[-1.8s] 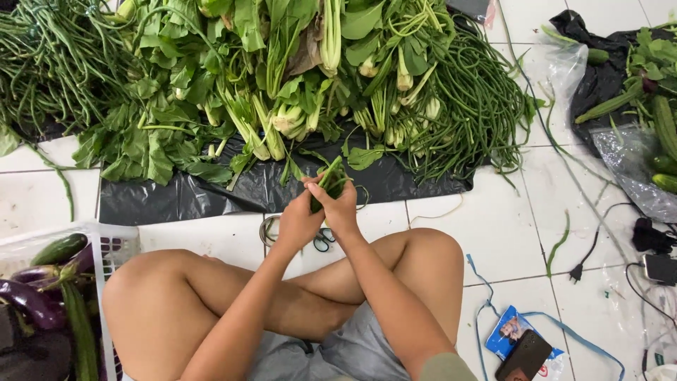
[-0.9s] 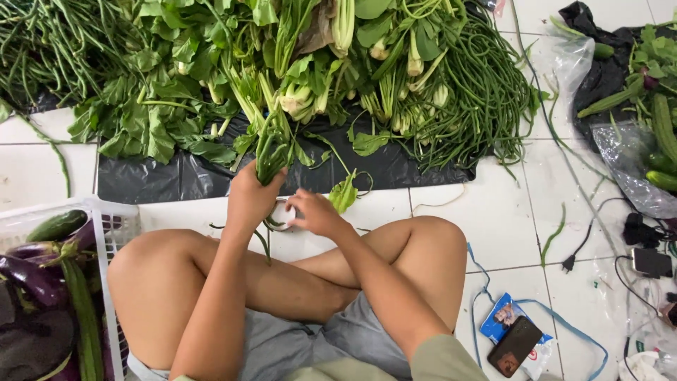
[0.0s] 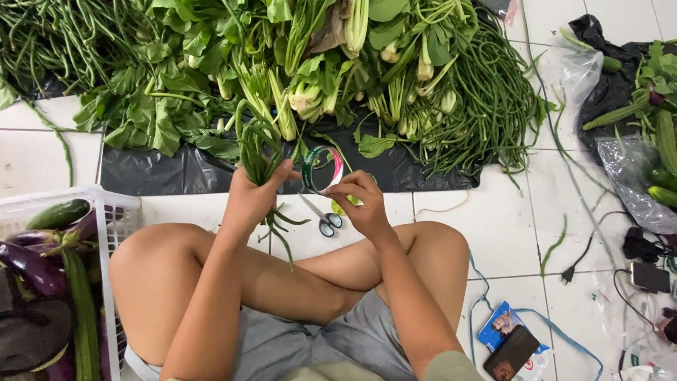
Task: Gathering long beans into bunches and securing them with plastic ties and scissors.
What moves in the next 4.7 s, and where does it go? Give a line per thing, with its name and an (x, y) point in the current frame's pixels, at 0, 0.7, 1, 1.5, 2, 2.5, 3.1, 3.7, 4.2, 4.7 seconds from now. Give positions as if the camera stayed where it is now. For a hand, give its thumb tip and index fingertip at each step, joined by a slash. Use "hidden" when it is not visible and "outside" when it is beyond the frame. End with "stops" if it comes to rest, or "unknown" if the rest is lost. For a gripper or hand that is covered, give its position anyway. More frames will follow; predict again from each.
bunch of folded long beans: (260, 169) (262, 173) (264, 174) (275, 178) (282, 179) (276, 176) stops
roll of green printed tape: (323, 170) (320, 171) (315, 172) (317, 179) (321, 177) (319, 178) (316, 183) stops
left hand: (287, 163)/(289, 181) (299, 179)/(282, 190) (300, 177)/(279, 187) (307, 181)/(286, 193) (316, 193)/(294, 198) (310, 182)/(304, 184) (315, 181)/(299, 191) (309, 176)/(296, 187) (314, 180)/(303, 191) (306, 181)/(301, 186)
right hand: (326, 193)/(326, 191) (328, 192)/(326, 193) (322, 197)/(324, 192) (321, 200)/(324, 191) (320, 199)/(326, 189) (315, 204)/(319, 194) (312, 203)/(320, 204) stops

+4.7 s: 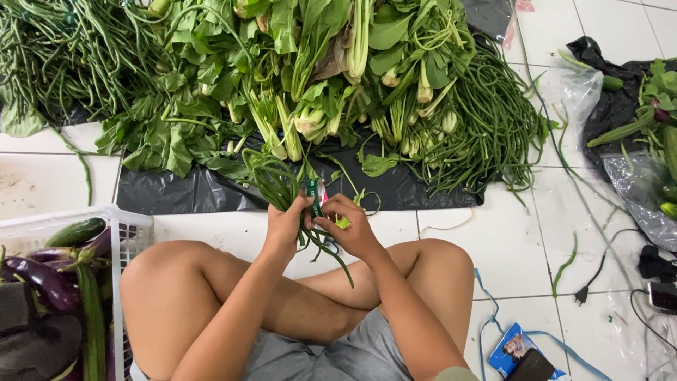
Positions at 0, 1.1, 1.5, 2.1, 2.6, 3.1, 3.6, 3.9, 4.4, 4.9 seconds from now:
bunch of folded long beans: (281, 196) (292, 196) (295, 198) (297, 198) (296, 197) (293, 196) (292, 196) (294, 196) (291, 196) (293, 201)
roll of green printed tape: (315, 199) (326, 197) (329, 198) (331, 198) (330, 196) (328, 196) (326, 197) (326, 194) (315, 197) (315, 192)
left hand: (309, 198)/(304, 203) (324, 203)/(311, 212) (327, 205)/(313, 213) (327, 204)/(314, 213) (328, 204)/(315, 213) (326, 204)/(313, 211) (323, 202)/(315, 209) (325, 201)/(321, 205) (319, 199)/(310, 206) (322, 195)/(310, 210)
right hand: (316, 219)/(320, 221) (325, 209)/(332, 225) (328, 215)/(336, 229) (334, 216)/(336, 226) (334, 214)/(330, 223) (332, 215)/(326, 220) (336, 217)/(327, 218) (334, 207)/(326, 218) (326, 211)/(319, 214) (327, 206)/(333, 202)

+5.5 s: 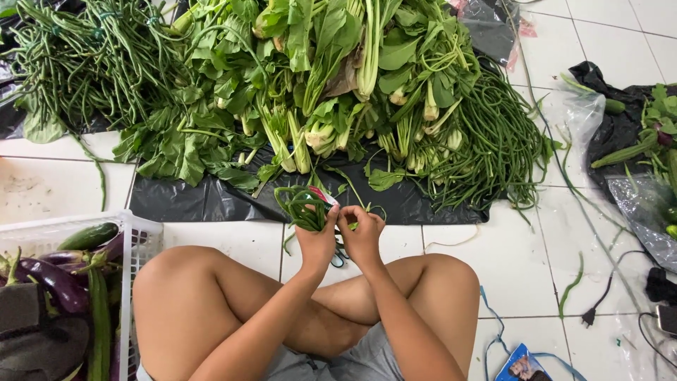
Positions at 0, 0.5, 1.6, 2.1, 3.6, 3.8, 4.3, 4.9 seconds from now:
right hand: (337, 215)/(339, 218) (335, 214)/(339, 216) (338, 205)/(337, 205) (340, 207)/(340, 210) (341, 208)/(340, 203) (341, 208)/(341, 207) stops

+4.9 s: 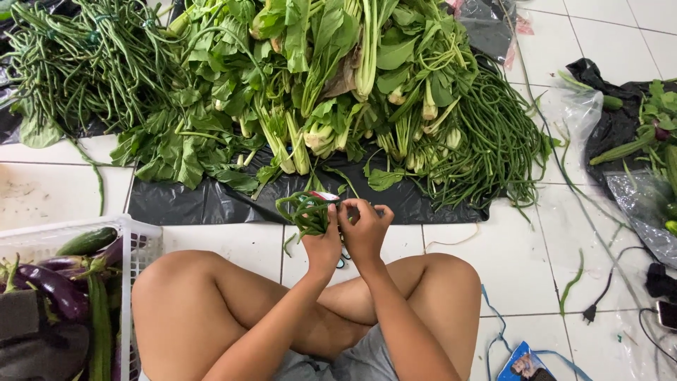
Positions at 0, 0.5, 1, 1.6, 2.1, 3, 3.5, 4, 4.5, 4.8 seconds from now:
bunch of folded long beans: (310, 218) (297, 208) (297, 211) (307, 216) (310, 215) (317, 219) (308, 214) (303, 211) (306, 214) (308, 215)
left hand: (331, 205)/(331, 214) (320, 194)/(311, 212) (321, 194)/(313, 213) (331, 199)/(328, 219) (332, 201)/(328, 218) (336, 206)/(332, 223) (331, 203)/(325, 220) (325, 197)/(318, 215) (330, 200)/(325, 217) (332, 200)/(328, 219)
right hand: (341, 203)/(342, 206) (343, 201)/(334, 193) (339, 201)/(335, 198) (337, 208)/(338, 206) (337, 209)/(337, 211) (340, 215)/(344, 216) (345, 210)/(347, 211) (342, 201)/(339, 198) (341, 204)/(341, 205) (338, 205)/(340, 207)

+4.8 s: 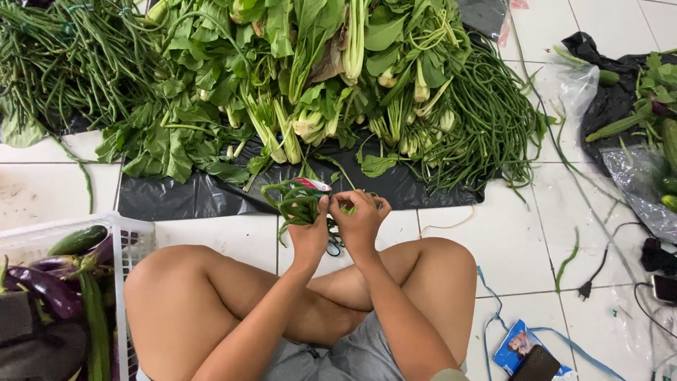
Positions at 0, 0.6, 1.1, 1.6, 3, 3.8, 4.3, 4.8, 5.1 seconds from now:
bunch of folded long beans: (300, 210) (300, 211) (297, 212) (290, 207) (297, 208) (292, 205) (289, 205) (281, 193) (292, 200)
roll of green printed tape: (311, 187) (312, 188) (312, 190) (309, 187) (310, 189) (309, 187) (312, 188) (328, 183) (335, 204)
left hand: (324, 193)/(321, 212) (324, 197)/(321, 215) (323, 196)/(317, 216) (311, 190)/(306, 211) (320, 194)/(316, 214) (310, 190)/(308, 207) (309, 191)/(307, 205) (304, 185)/(299, 194) (310, 205)/(305, 213)
right hand: (332, 197)/(334, 199) (334, 196)/(335, 200) (335, 196)/(335, 199) (330, 192)/(331, 198) (329, 197)/(330, 202) (323, 193)/(330, 194) (330, 194)/(329, 202) (360, 184)/(356, 190) (348, 199)/(347, 202)

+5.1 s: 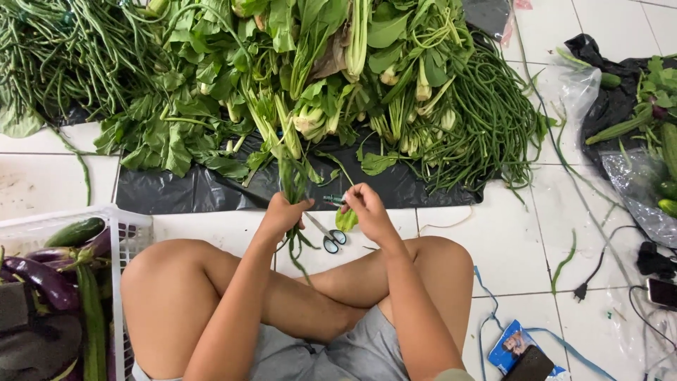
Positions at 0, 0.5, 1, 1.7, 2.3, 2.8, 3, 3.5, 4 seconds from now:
bunch of folded long beans: (292, 197) (302, 199) (315, 197) (321, 200) (309, 187) (320, 196) (327, 206) (341, 242) (329, 228)
roll of green printed tape: (334, 201) (321, 214) (325, 221) (333, 224) (321, 205) (326, 215) (330, 224) (333, 203) (343, 182)
left hand: (309, 202)/(304, 209) (308, 215)/(296, 204) (312, 218)/(308, 208) (323, 211)/(317, 201) (308, 180)/(311, 186) (321, 193)/(320, 199) (328, 204)/(328, 209) (347, 244)/(347, 239) (337, 233)/(336, 220)
right hand: (347, 196)/(347, 200) (314, 210)/(317, 214) (317, 202)/(321, 206) (331, 194)/(325, 200) (332, 199)/(327, 200) (330, 201)/(327, 198) (334, 207)/(330, 203) (330, 187)/(327, 185) (356, 167)/(335, 166)

